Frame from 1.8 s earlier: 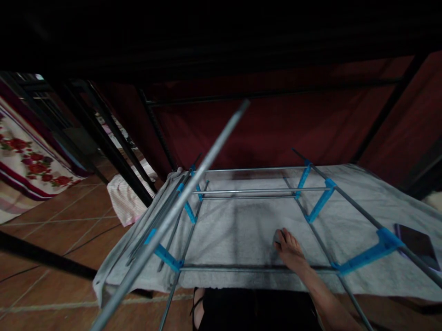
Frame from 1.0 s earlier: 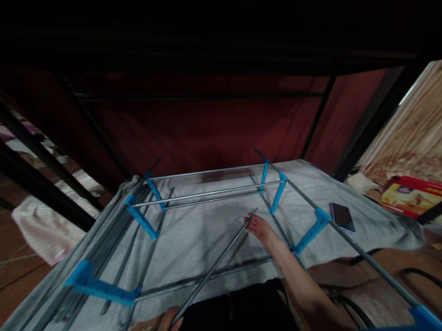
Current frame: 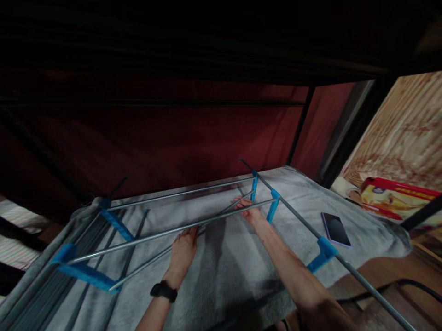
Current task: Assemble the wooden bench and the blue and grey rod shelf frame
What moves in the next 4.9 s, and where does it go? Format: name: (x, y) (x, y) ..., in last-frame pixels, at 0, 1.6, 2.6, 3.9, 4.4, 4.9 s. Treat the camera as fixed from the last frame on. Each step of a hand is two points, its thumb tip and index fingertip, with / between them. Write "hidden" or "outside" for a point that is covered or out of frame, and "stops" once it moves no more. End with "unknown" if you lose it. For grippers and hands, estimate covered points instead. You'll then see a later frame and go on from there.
grey metal rod: (192, 235) (187, 212) (187, 206) (190, 204) (188, 201) (192, 204)
left hand: (195, 233)/(198, 229) (193, 209)/(194, 206) (201, 204)/(201, 201) (201, 202)/(202, 203) (202, 203)/(202, 202) (192, 212)/(197, 203)
right hand: (240, 200)/(240, 199) (237, 194)/(238, 193) (254, 194)/(254, 184) (254, 197)/(255, 185) (254, 198)/(252, 190) (248, 210)/(248, 198)

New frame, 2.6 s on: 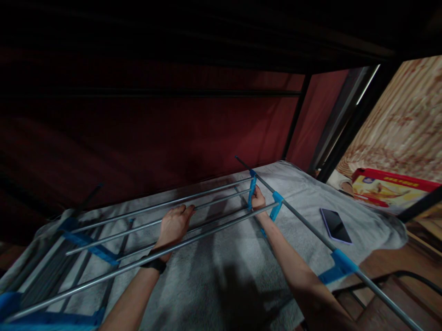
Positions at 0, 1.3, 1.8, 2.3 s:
left hand: (193, 212)/(193, 208) (193, 210)/(194, 209) (194, 211)/(195, 209) (183, 223)/(188, 212)
right hand: (252, 196)/(251, 184) (252, 198)/(252, 184) (252, 199)/(249, 190) (246, 214)/(246, 200)

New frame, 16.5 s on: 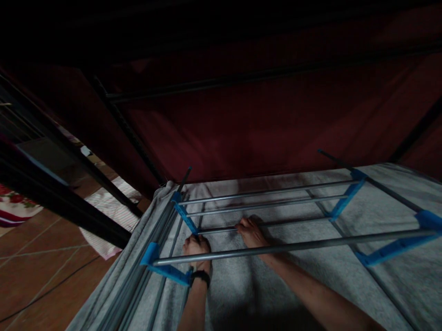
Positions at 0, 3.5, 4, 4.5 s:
left hand: (199, 236)/(197, 238) (288, 230)/(292, 221) (292, 220)/(296, 217) (288, 221)/(293, 218)

